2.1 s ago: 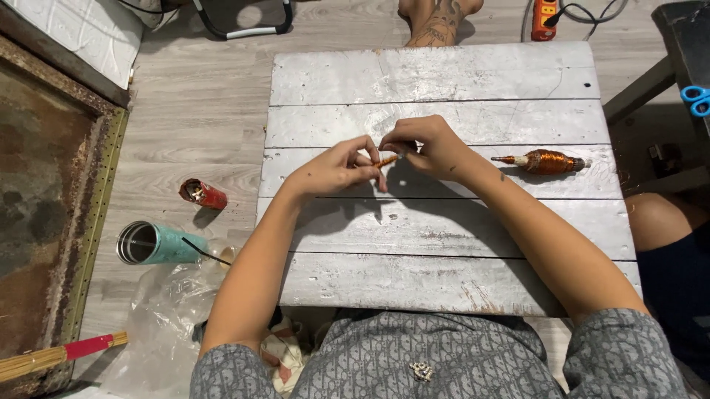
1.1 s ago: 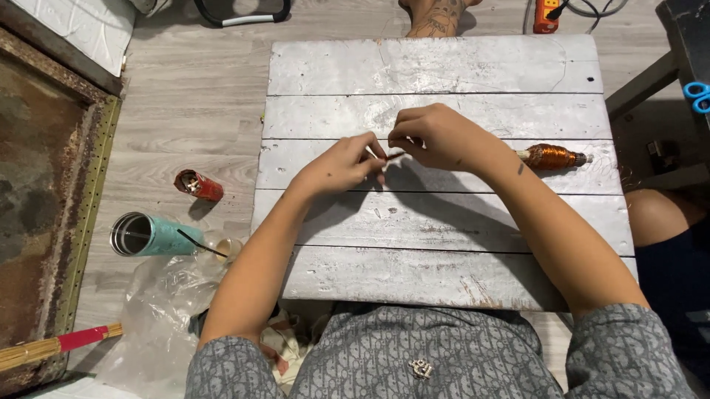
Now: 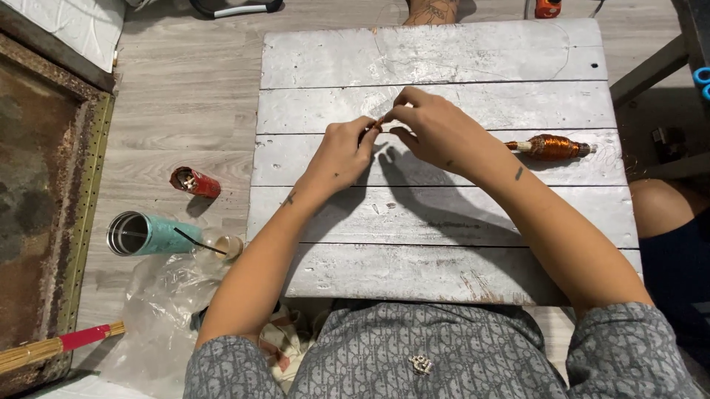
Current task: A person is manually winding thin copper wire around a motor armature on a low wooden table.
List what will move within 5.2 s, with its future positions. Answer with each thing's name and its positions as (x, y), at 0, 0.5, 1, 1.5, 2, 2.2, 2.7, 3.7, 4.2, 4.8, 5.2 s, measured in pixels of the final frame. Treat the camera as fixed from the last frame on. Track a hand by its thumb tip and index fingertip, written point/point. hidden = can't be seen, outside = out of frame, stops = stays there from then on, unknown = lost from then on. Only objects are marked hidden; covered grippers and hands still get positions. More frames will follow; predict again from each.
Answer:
thin metal shaft wound with copper wire: (375, 126) (359, 96) (347, 87) (333, 80) (307, 68) (298, 66) (190, 42) (244, 40) (291, 59) (291, 67) (285, 66)
left hand: (372, 129)/(380, 131) (362, 109)/(367, 89) (348, 99)/(354, 85) (332, 88)/(345, 80) (304, 72)/(318, 67) (291, 70)/(306, 64) (176, 49)/(194, 30) (236, 39)/(246, 31) (284, 59)/(294, 55) (288, 78)/(295, 70) (282, 62)/(292, 57)
right hand: (398, 131)/(396, 124) (400, 120)/(397, 104) (422, 112)/(417, 94) (492, 96)/(470, 78) (485, 119)/(485, 92) (482, 139)/(481, 114) (502, 119)/(494, 109) outside unknown

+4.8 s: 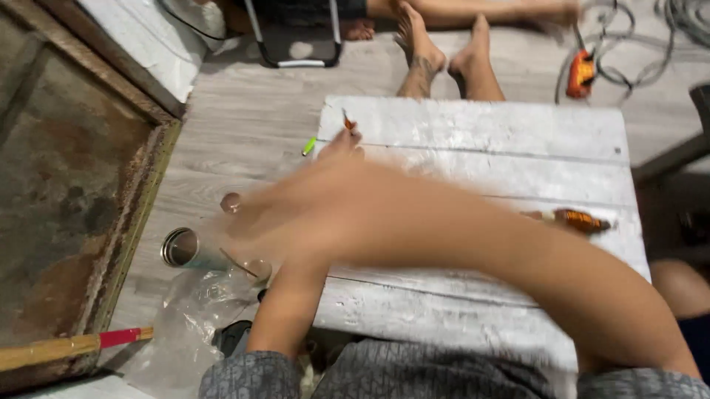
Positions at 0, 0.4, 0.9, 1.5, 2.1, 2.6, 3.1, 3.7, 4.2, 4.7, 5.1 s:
thin metal shaft wound with copper wire: (349, 125) (348, 128) (352, 122) (426, 145) (452, 174) (456, 178) (463, 189) (456, 182) stops
left hand: (346, 134)/(352, 127) (347, 125)/(355, 121) (346, 121)/(353, 116) (427, 142)/(432, 149) (452, 176)/(454, 177) (452, 181)/(456, 171) (459, 188)/(465, 180) (453, 186)/(457, 176) (453, 186)/(462, 177) (451, 183)/(460, 179) (448, 186)/(451, 184)
right hand: (259, 251)/(243, 229) (646, 195)/(643, 209) (618, 171)/(623, 179) (549, 161)/(549, 146) (493, 186)/(488, 179) (493, 190)/(490, 193) (483, 192)/(476, 198) (478, 197)/(473, 197) (477, 199)/(472, 196) (468, 205)/(468, 195) (474, 199)/(466, 196)

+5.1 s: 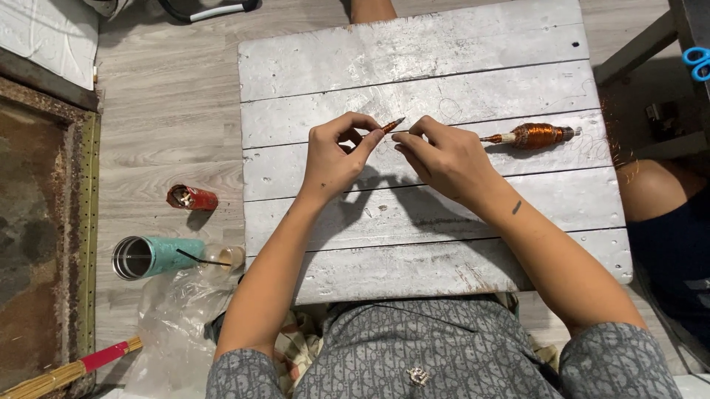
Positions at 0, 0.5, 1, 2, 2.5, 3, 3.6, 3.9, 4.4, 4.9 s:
thin metal shaft wound with copper wire: (387, 129) (386, 132) (375, 123) (390, 153) (397, 164) (394, 152) (386, 136) (381, 124) (377, 111) (384, 116)
left hand: (377, 130)/(379, 127) (377, 134)/(377, 131) (369, 125)/(366, 122) (376, 154)/(382, 148) (385, 165)/(389, 158) (389, 150)/(403, 119) (378, 136)/(390, 129) (376, 125)/(386, 117) (376, 116)/(383, 104) (381, 117)/(389, 109)
right hand: (407, 138)/(397, 136) (411, 134)/(404, 133) (412, 133)/(404, 132) (415, 128)/(406, 132) (402, 138)/(398, 140) (415, 127)/(409, 129) (415, 124)/(409, 124) (413, 127)/(406, 114) (403, 134)/(397, 127) (399, 133)/(399, 125)

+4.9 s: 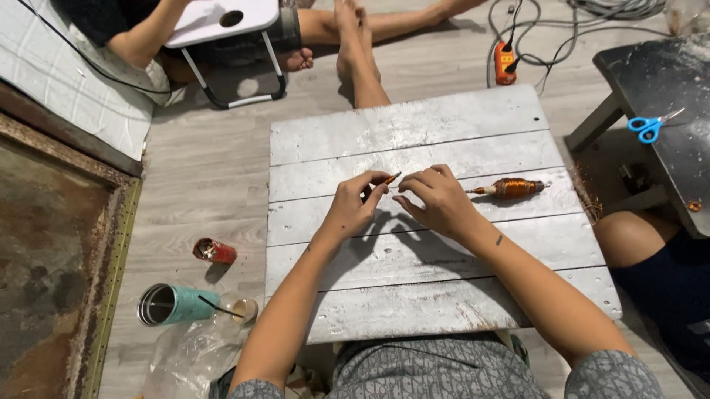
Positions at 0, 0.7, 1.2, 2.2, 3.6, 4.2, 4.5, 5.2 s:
thin metal shaft wound with copper wire: (387, 182) (387, 180) (386, 180) (382, 173) (379, 171) (377, 168) (376, 168) (394, 173)
left hand: (385, 183)/(391, 177) (385, 182)/(391, 175) (385, 184)/(391, 177) (380, 179)/(386, 171) (374, 175)/(379, 166) (373, 174)/(378, 166) (374, 173)/(380, 166) (391, 180)/(395, 170)

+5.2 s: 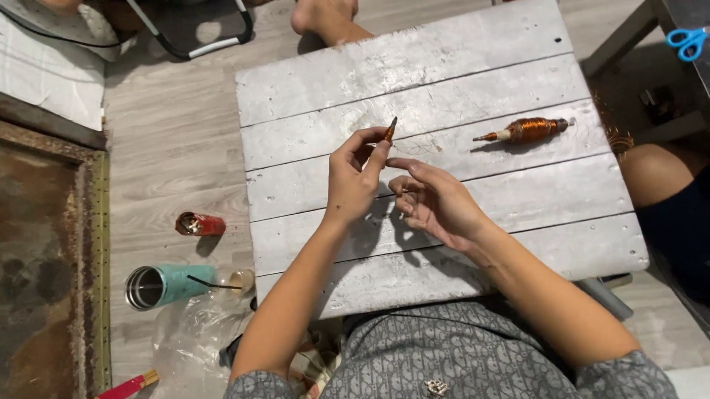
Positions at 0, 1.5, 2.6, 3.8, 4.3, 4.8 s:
thin metal shaft wound with copper wire: (388, 134) (414, 153) (406, 152) (409, 155) (410, 155) (415, 163)
left hand: (385, 144)/(389, 131) (415, 162)/(418, 147) (417, 162)/(410, 145) (417, 162)/(411, 151) (415, 163)/(413, 154) (421, 172)/(418, 159)
right hand: (411, 165)/(391, 158) (420, 184)/(418, 184) (421, 178)/(424, 163) (424, 182)/(415, 182) (426, 182)/(423, 181) (430, 176)/(425, 173)

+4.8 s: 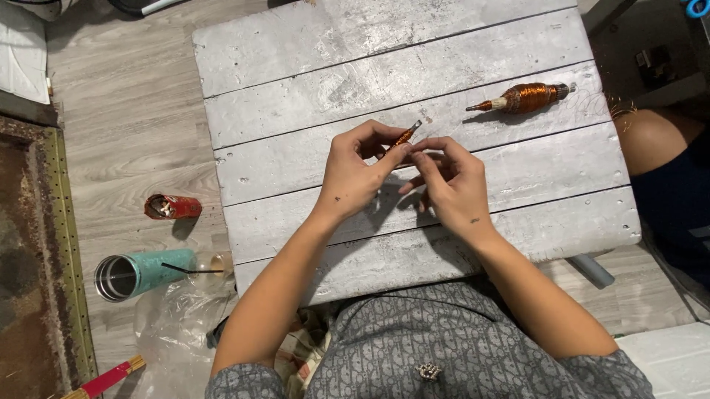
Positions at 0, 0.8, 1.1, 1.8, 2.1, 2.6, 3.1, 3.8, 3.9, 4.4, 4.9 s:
thin metal shaft wound with copper wire: (403, 139) (397, 135) (396, 133) (392, 137) (393, 136) (394, 137) (389, 134) (376, 118) (370, 114) (358, 111) (346, 99)
left hand: (410, 149)/(406, 134) (401, 145)/(399, 133) (398, 144)/(396, 130) (397, 143)/(396, 131) (399, 145)/(397, 132) (393, 149)/(394, 134) (391, 145)/(390, 131) (383, 130)/(378, 116) (380, 127)/(375, 114) (362, 116)/(363, 107) (347, 109)/(354, 102)
right hand: (420, 152)/(415, 149) (436, 140)/(430, 147) (437, 143)/(438, 149) (422, 132)/(423, 130) (416, 137)/(414, 140) (412, 145)/(405, 154) (410, 146)/(411, 153) (398, 142)/(395, 130) (390, 134)/(386, 133) (381, 117)/(372, 121) (381, 116)/(374, 115)

